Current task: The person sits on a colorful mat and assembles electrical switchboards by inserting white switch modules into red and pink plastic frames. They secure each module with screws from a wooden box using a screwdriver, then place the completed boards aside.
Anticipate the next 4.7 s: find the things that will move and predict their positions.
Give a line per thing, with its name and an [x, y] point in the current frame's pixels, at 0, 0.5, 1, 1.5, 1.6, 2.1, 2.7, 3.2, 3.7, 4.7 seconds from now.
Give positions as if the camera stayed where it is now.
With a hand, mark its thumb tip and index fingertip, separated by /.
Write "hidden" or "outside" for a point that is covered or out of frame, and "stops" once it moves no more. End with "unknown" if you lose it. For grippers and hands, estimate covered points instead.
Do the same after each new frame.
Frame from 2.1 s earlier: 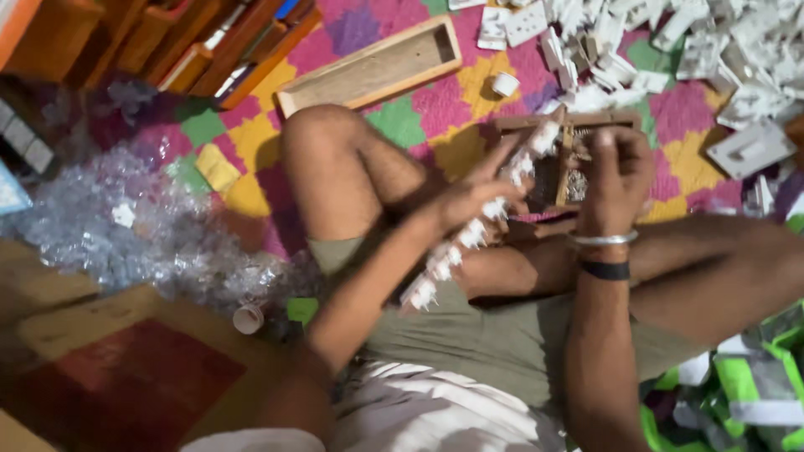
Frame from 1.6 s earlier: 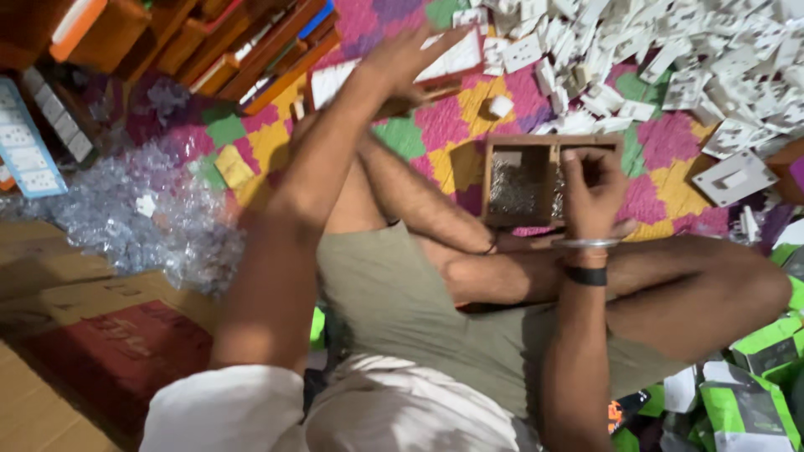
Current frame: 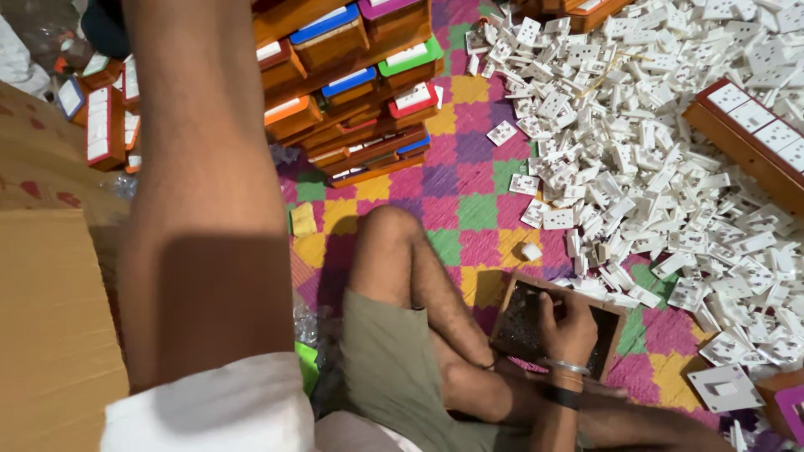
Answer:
assembled red switchboard: [758, 141] [758, 141] outside outside outside outside [640, 324] [576, 266] hidden hidden
pink plastic frame: [794, 414] [794, 414] [794, 414] [794, 414] [794, 414] [794, 414] [794, 414] [794, 414] [794, 414] outside
long wooden base box for pink frame: [773, 412] [773, 412] [773, 412] [773, 412] [773, 412] [773, 412] [773, 412] [773, 412] [773, 412] outside
two-compartment wooden screw box: [559, 329] [563, 320] [561, 319] [559, 329] [560, 326] [552, 322] [535, 338] [535, 338] [531, 336] [531, 330]
right hand: [544, 296]/[555, 295] [550, 291]/[561, 291] [566, 285]/[572, 285] [565, 283]/[570, 288] [565, 286]/[570, 287] [617, 300]/[637, 301] [631, 326]/[694, 323] [632, 324]/[673, 318] [562, 305]/[590, 294] [766, 378]/outside

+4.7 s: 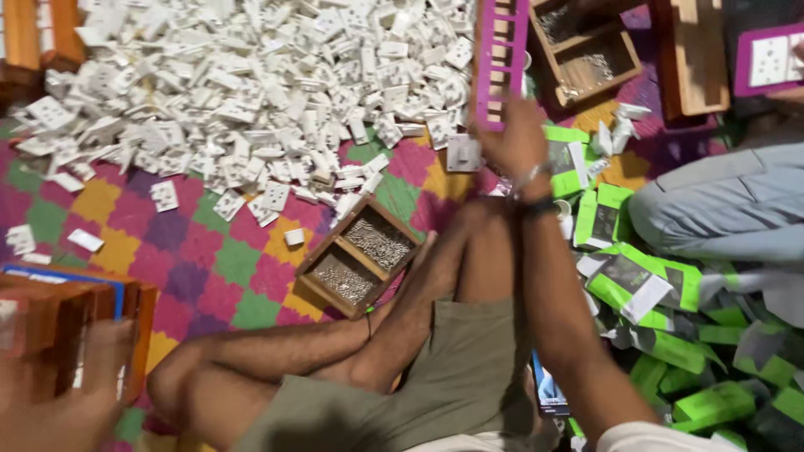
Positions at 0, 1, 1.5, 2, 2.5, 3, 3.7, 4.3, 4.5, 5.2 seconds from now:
pink plastic frame: [500, 56] [320, 242] [271, 218] [254, 262] [274, 222] [281, 229] [296, 221] [275, 210] [304, 218] [358, 224]
long wooden base box for pink frame: [490, 60] [309, 274] [265, 248] [233, 299] [250, 257] [239, 275] [203, 290] stops
two-compartment wooden screw box: [359, 257] [359, 257] [359, 257] [352, 259] [352, 261] [342, 264] stops
right hand: [463, 125]/[492, 96] [345, 274]/[320, 240] [364, 227]/[363, 206] [344, 237]/[340, 216] [341, 236]/[337, 216] [327, 253]/[318, 236] [275, 297]/[261, 255] [270, 279]/[273, 253] [301, 248]/[297, 239] [371, 212]/[358, 219]

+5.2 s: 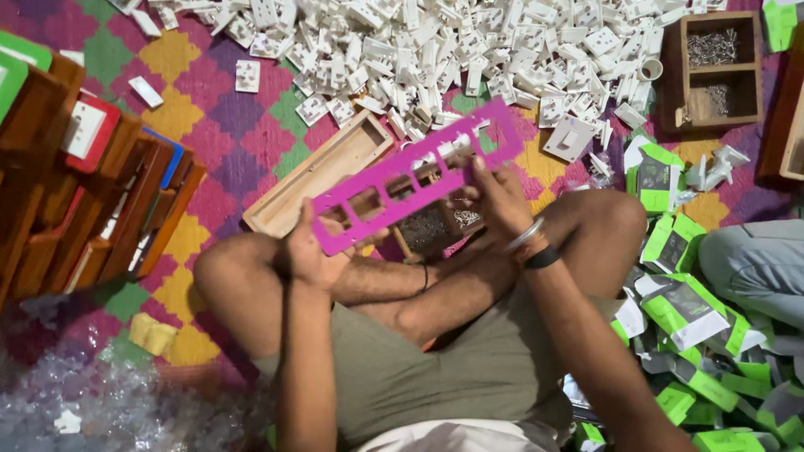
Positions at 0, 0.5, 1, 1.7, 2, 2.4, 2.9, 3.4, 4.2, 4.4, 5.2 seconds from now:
pink plastic frame: [415, 176] [396, 153] [440, 151] [387, 141] [404, 155] [408, 144] [415, 146] [421, 149] [384, 147] [403, 147] [444, 169]
white socket module: hidden hidden [379, 221] [331, 206] [352, 210] [355, 203] [370, 203] [372, 207] [346, 200] [358, 202] [386, 213]
left hand: [303, 197]/[351, 179] [301, 195]/[334, 162] [338, 191]/[379, 163] [321, 197]/[330, 165] [337, 195]/[346, 164] [334, 191]/[349, 162] [352, 190]/[366, 162] [349, 193]/[371, 165] [317, 190]/[339, 162] [330, 187]/[353, 162] [370, 193]/[394, 174]
right hand: [485, 158]/[463, 162] [531, 68]/[529, 56] [392, 223]/[387, 193] [465, 187]/[468, 179] [458, 200]/[458, 196] [448, 190]/[449, 184] [387, 222]/[390, 213] [386, 218]/[398, 215] [457, 192]/[458, 188] [441, 190]/[455, 185] [396, 204]/[394, 196]

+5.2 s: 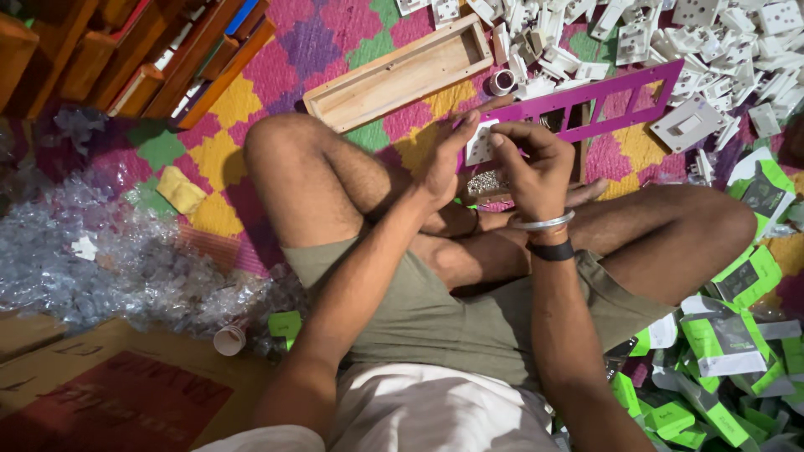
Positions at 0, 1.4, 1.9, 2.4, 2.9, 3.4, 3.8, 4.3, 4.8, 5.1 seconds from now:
pink plastic frame: [572, 113] [604, 90] [481, 43] [508, 50] [523, 53] [527, 54] [525, 55] [535, 52] [511, 46] [492, 40]
white socket module: [481, 143] [508, 135] [449, 93] [466, 104] [476, 109] [477, 112] [476, 113] [479, 117] [465, 107] [456, 99]
left hand: [474, 114]/[505, 102] [482, 155]/[517, 136] [440, 107]/[442, 90] [455, 116]/[456, 98] [469, 125]/[466, 102] [469, 128]/[468, 113] [465, 129]/[465, 115] [464, 131]/[468, 117] [454, 121]/[456, 106] [447, 115]/[448, 96]
right hand: [497, 137]/[497, 127] [599, 102]/[594, 110] [497, 158]/[499, 152] [486, 170]/[480, 165] [499, 126]/[497, 124] [495, 125]/[498, 126] [490, 124]/[499, 125] [479, 127]/[503, 132] [467, 159]/[487, 136] [493, 165]/[502, 159]

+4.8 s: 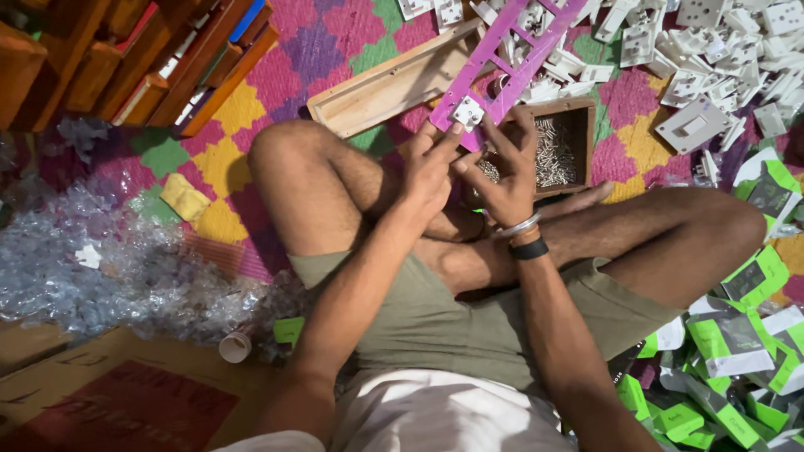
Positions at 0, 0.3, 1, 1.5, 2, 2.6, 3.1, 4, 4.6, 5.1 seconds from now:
pink plastic frame: [513, 53] [494, 47] [554, 61] [582, 75] [581, 76] [583, 78] [585, 72] [566, 75] [523, 38] [532, 60]
white socket module: [467, 113] [458, 105] [486, 121] [500, 141] [499, 144] [503, 144] [506, 142] [451, 140] [431, 124] [439, 128]
left hand: [456, 126]/[458, 112] [450, 120]/[450, 101] [477, 136]/[475, 113] [493, 151]/[494, 118] [492, 155]/[494, 121] [490, 158]/[497, 124] [493, 155]/[500, 120] [463, 152]/[444, 93] [463, 127]/[426, 84] [466, 131]/[434, 84]
right hand: [469, 164]/[489, 141] [494, 170]/[504, 164] [515, 137]/[519, 129] [513, 136]/[515, 129] [507, 134]/[516, 130] [518, 124]/[526, 125] [518, 128]/[534, 129] [505, 142]/[494, 145] [616, 89]/[623, 66] [634, 72]/[644, 54]

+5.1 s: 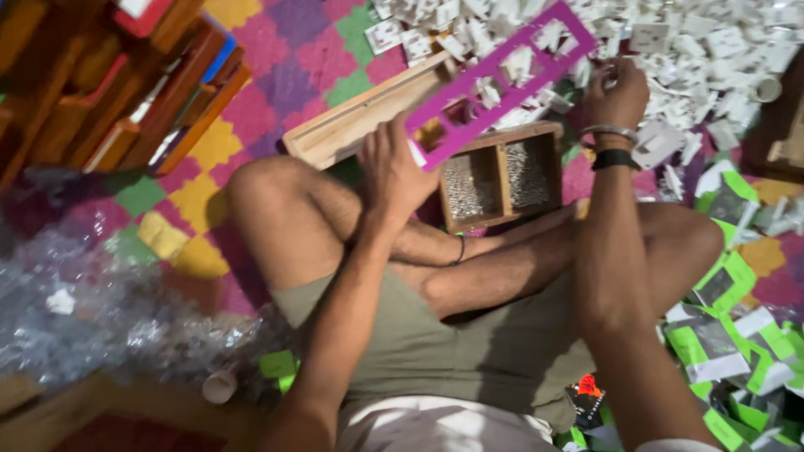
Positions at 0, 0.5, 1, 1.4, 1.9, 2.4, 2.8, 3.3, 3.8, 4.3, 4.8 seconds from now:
pink plastic frame: [500, 85] [504, 97] [474, 68] [463, 68] [540, 120] [523, 115] [473, 49] [506, 92] [512, 112] [501, 86] [498, 87]
white socket module: [416, 153] [416, 152] [395, 145] [397, 141] [395, 138] [392, 135] [390, 132] [424, 143] [421, 146] stops
white switch module: hidden hidden [552, 97] [577, 70] [469, 151] [446, 150] [400, 118] [433, 129] [443, 146] [424, 136] [428, 138]
white switch module: hidden hidden hidden hidden hidden hidden [556, 74] [492, 133] [458, 140] [439, 125] [442, 128]
left hand: [442, 154]/[407, 112] [445, 151]/[404, 103] [426, 141]/[380, 100] [429, 137]/[382, 97] [443, 160]/[447, 111] [436, 157]/[427, 111] [423, 131]/[379, 88] [438, 144]/[413, 97] [431, 162]/[428, 114] [447, 148]/[405, 108] [442, 154]/[406, 105]
right hand: [596, 88]/[604, 71] [580, 85]/[599, 81] [559, 97]/[562, 91] [596, 77]/[600, 61] [474, 136]/[464, 123] [472, 150]/[475, 143] [551, 86]/[554, 63] [525, 128]/[513, 107] [469, 140]/[464, 121] [486, 182]/[493, 173] [526, 177]/[531, 170]

